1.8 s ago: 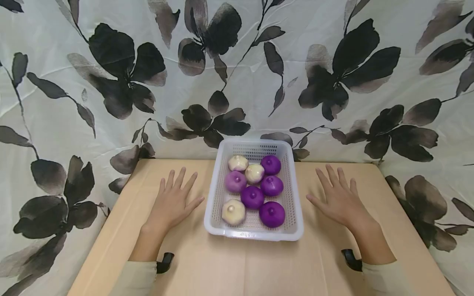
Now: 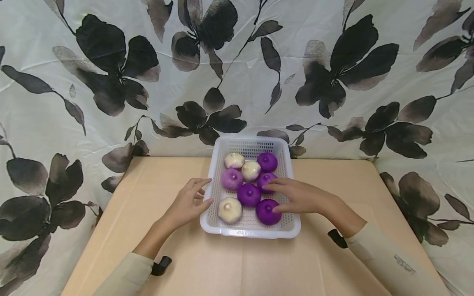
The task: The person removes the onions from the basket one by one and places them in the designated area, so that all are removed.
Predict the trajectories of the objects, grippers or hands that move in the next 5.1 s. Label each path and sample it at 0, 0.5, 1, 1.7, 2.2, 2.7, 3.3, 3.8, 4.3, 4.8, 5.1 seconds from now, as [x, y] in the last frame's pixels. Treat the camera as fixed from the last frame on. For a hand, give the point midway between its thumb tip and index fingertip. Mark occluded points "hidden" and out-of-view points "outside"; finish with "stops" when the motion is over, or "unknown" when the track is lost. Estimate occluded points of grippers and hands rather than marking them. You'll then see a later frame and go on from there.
dark purple onion: [268, 211] [268, 211] [267, 212] [267, 216] [267, 216] [271, 208] [286, 179] [305, 165] [313, 159] [309, 163] [307, 165]
right hand: [267, 200] [264, 209] [264, 214] [264, 223] [265, 221] [267, 211] [282, 179] [302, 164] [312, 156] [308, 160] [306, 162]

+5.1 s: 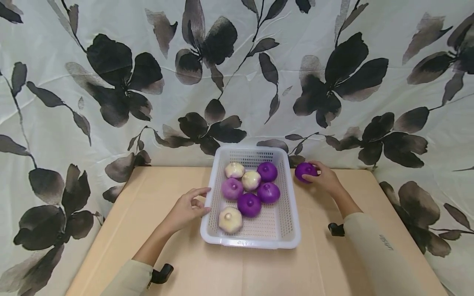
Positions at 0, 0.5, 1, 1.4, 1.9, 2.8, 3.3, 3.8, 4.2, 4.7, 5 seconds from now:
right hand: [305, 170] [302, 171] [302, 170] [303, 170] [303, 170] [301, 165] [281, 170] [256, 187] [246, 196] [244, 201] [245, 203]

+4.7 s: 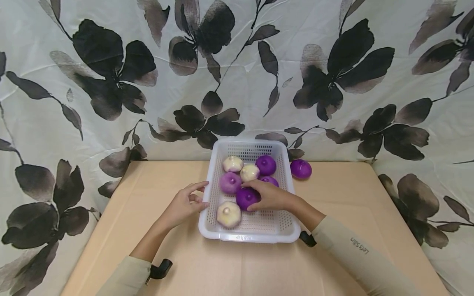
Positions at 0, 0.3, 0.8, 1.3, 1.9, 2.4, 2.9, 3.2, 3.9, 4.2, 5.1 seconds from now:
dark purple onion: [248, 198] [248, 199] [248, 201] [248, 201] [256, 193] [273, 177] [300, 162] [314, 158] [333, 162] [333, 165] [328, 171]
right hand: [243, 198] [243, 200] [242, 203] [243, 202] [250, 194] [269, 178] [296, 162] [311, 158] [331, 159] [332, 163] [329, 168]

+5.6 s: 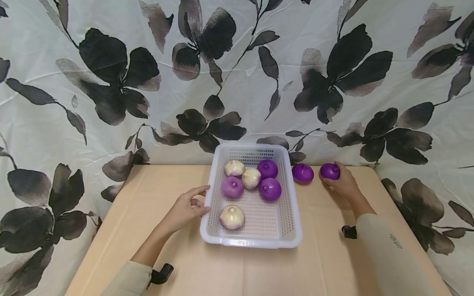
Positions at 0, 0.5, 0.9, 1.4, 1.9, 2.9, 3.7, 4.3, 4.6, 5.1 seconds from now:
right hand: [331, 170] [331, 170] [333, 169] [336, 162] [317, 158] [244, 191] [228, 214] [226, 218] [228, 220] [232, 216]

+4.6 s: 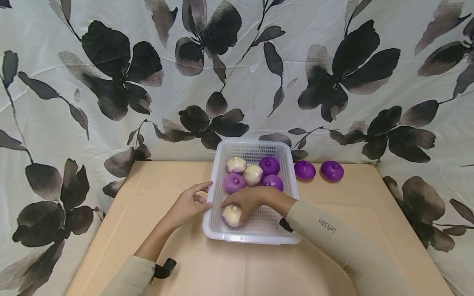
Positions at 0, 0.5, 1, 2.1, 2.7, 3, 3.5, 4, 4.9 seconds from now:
cream and purple onion: [234, 215] [238, 210] [251, 198] [312, 167] [351, 158] [359, 161] [362, 168] [361, 171] [358, 172]
right hand: [230, 217] [234, 213] [246, 202] [310, 164] [350, 154] [360, 156] [366, 165] [364, 169] [361, 169]

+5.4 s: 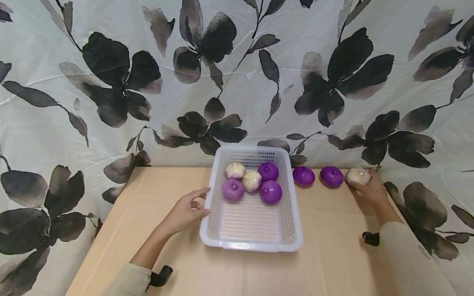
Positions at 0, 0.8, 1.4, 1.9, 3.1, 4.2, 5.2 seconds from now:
right hand: [361, 175] [364, 177] [369, 172] [355, 159] [281, 173] [261, 197] [263, 201]

